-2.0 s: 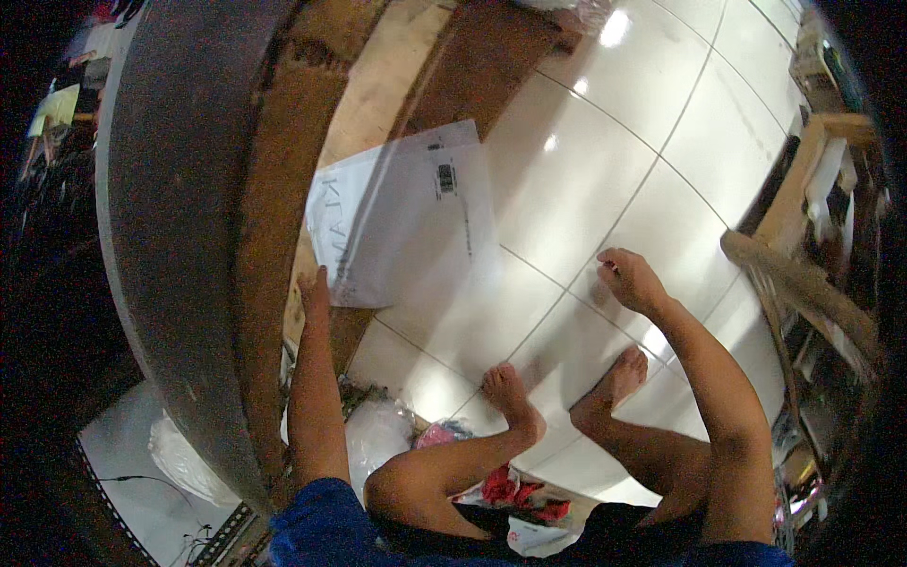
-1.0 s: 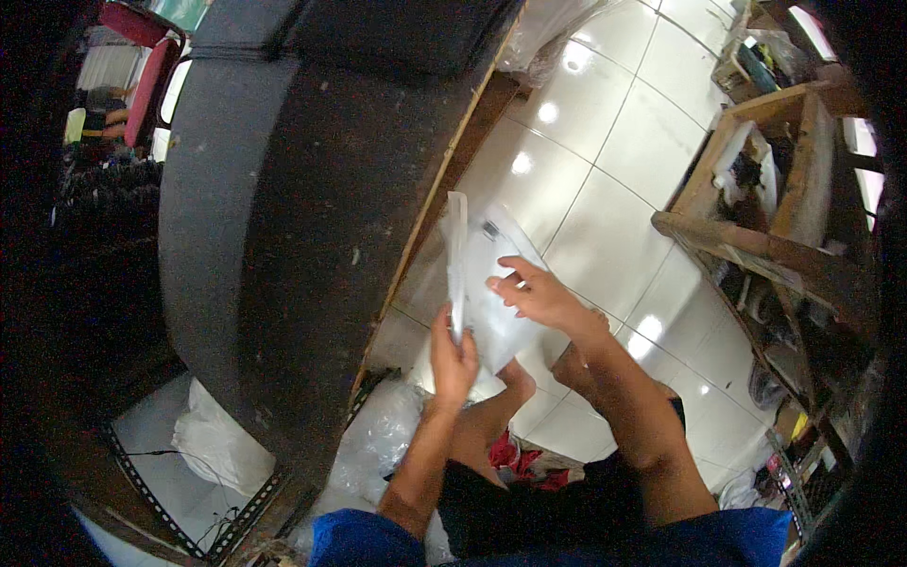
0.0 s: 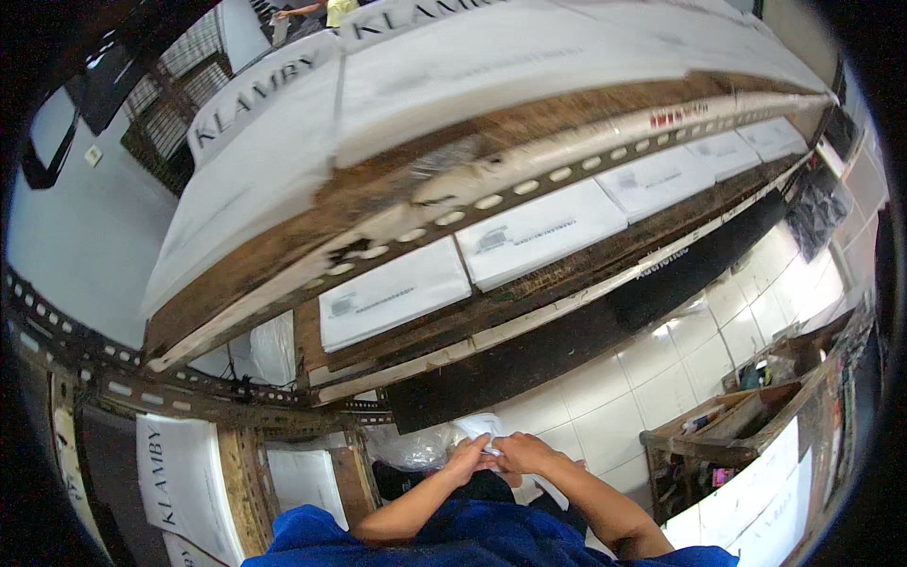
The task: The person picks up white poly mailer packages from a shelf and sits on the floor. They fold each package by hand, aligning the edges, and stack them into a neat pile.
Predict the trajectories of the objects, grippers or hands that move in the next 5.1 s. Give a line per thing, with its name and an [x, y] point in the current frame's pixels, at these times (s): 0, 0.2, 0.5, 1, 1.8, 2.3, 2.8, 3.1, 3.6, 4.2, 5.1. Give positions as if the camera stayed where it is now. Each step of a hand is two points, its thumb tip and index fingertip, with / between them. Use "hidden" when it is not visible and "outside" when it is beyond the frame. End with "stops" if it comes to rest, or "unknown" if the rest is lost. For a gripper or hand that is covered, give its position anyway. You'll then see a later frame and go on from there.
white KLAMBY poly mailer: [479, 430] [451, 444] [423, 456] [391, 427] [420, 297] [439, 276] [370, 301] stops
white KLAMBY poly mailer: [476, 430] [451, 443] [426, 457] [399, 437] [358, 448] [335, 485] [320, 492] [257, 521] [232, 540] [258, 536] [143, 466]
left hand: [487, 432]/[491, 442] [458, 436]/[470, 440] [396, 430]/[424, 439] [339, 429]/[381, 418] [358, 475]/[377, 469] [337, 515]/[350, 500] [318, 514]/[330, 496] [269, 553]/[284, 529] outside [232, 562]/[220, 561] [141, 267]/[131, 246]
right hand: [500, 461]/[500, 450] [492, 468]/[486, 455] [455, 462]/[462, 449] [411, 410]/[434, 405] [444, 211]/[444, 205] [464, 212]/[461, 203] [368, 395]/[332, 389] [271, 470]/[252, 473] [129, 473]/[118, 469] [182, 498]/[175, 496] [325, 128]/[302, 101]

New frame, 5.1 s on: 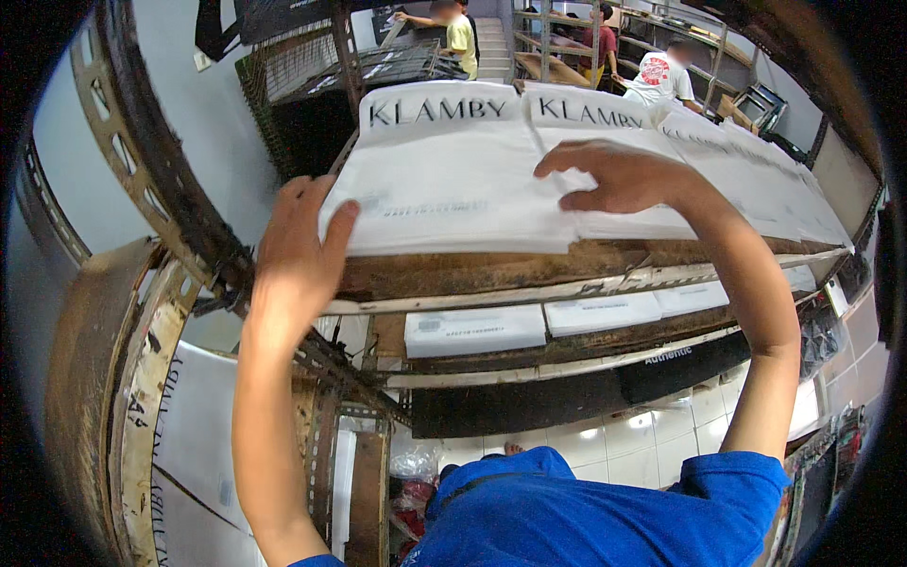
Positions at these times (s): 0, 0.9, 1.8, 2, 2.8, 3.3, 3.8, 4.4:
left hand: [340, 219]/[315, 189] [506, 221]/[496, 199] [498, 198]/[474, 221] [488, 188]/[468, 215] [487, 194]/[482, 195] [453, 164]/[462, 189] [480, 187]/[471, 203] [467, 174]/[467, 198]
right hand: [564, 206]/[541, 170] [554, 231]/[537, 213] [544, 190]/[528, 155] [539, 193]/[525, 165] [519, 190]/[518, 195] [536, 229]/[536, 214] [494, 136]/[505, 148] [511, 188]/[519, 192]

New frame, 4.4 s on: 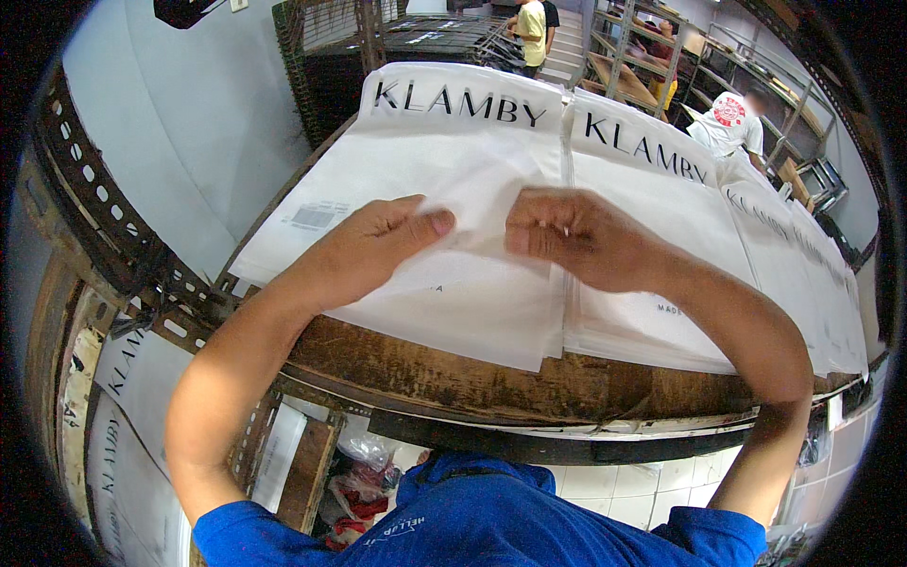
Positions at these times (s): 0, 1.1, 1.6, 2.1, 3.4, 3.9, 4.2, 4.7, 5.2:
left hand: [450, 216]/[452, 239] [437, 223]/[429, 223] [421, 197]/[419, 227] [435, 206]/[433, 237] [412, 187]/[403, 212] [440, 247]/[426, 243] [414, 188]/[408, 216] [439, 251]/[431, 237] [415, 196]/[408, 228]
right hand: [507, 250]/[519, 253] [509, 190]/[531, 182] [516, 312]/[524, 285] [505, 270]/[517, 265] [517, 309]/[529, 278] [489, 190]/[521, 194] [513, 309]/[533, 281] [484, 195]/[509, 193] [507, 294]/[518, 274]

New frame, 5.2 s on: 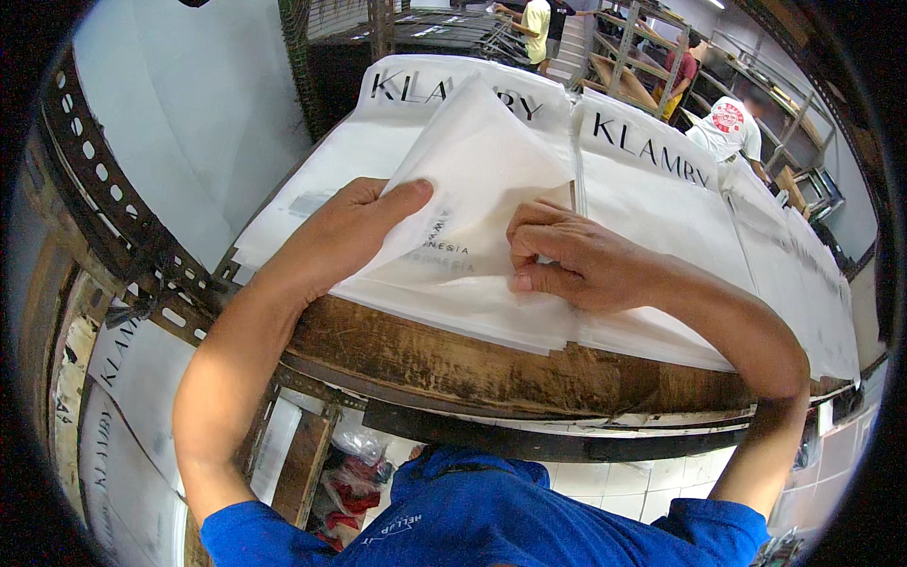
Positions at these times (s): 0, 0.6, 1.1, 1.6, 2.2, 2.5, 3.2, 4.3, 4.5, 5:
left hand: [430, 186]/[417, 218] [429, 174]/[411, 200] [430, 186]/[416, 205] [451, 200]/[429, 234] [427, 170]/[405, 203] [420, 168]/[420, 204] [443, 205]/[406, 209] [401, 167]/[400, 196] [403, 166]/[403, 195] [410, 168]/[411, 195]
right hand: [518, 287]/[527, 268] [529, 315]/[535, 279] [512, 265]/[528, 259] [466, 156]/[484, 171] [528, 293]/[535, 267] [516, 254]/[528, 252] [488, 127]/[510, 129] [521, 314]/[530, 283] [516, 303]/[524, 280] [508, 294]/[521, 274]

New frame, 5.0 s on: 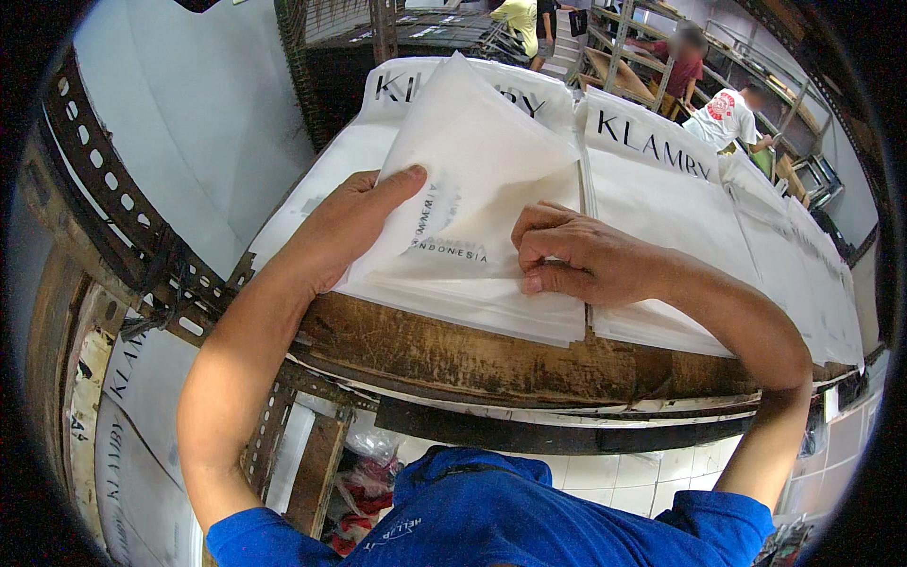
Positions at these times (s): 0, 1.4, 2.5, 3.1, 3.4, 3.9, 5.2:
left hand: [427, 171]/[425, 196] [446, 196]/[447, 209] [432, 185]/[429, 205] [440, 191]/[434, 215] [437, 185]/[430, 206] [429, 174]/[420, 205] [444, 197]/[436, 217]
right hand: [526, 290]/[537, 270] [505, 207]/[526, 211] [523, 249]/[535, 248] [484, 154]/[500, 166] [512, 124]/[531, 128] [540, 259]/[546, 252] [505, 176]/[519, 175]

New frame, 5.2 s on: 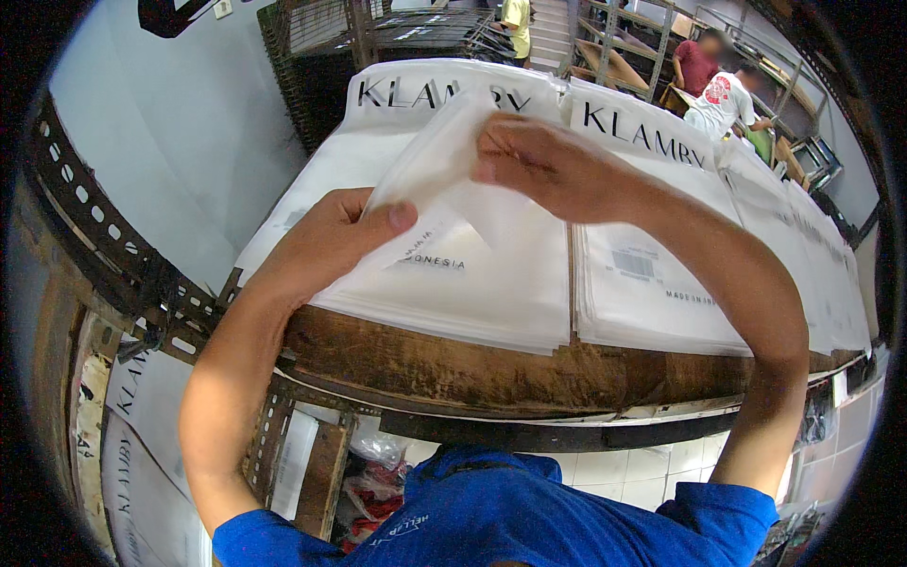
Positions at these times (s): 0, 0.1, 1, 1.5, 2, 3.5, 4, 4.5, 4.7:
left hand: [416, 206]/[414, 225] [416, 218]/[412, 229] [417, 224]/[416, 222] [397, 188]/[403, 209] [404, 200]/[403, 212] [405, 215]/[405, 221] [394, 184]/[396, 204] [419, 235]/[416, 227] [400, 199]/[399, 213]
right hand: [479, 179]/[496, 177] [462, 163]/[478, 158] [464, 169]/[492, 161] [513, 292]/[518, 273] [475, 170]/[496, 151] [483, 197]/[504, 199] [522, 312]/[528, 280] [475, 176]/[498, 165] [503, 230]/[521, 198]

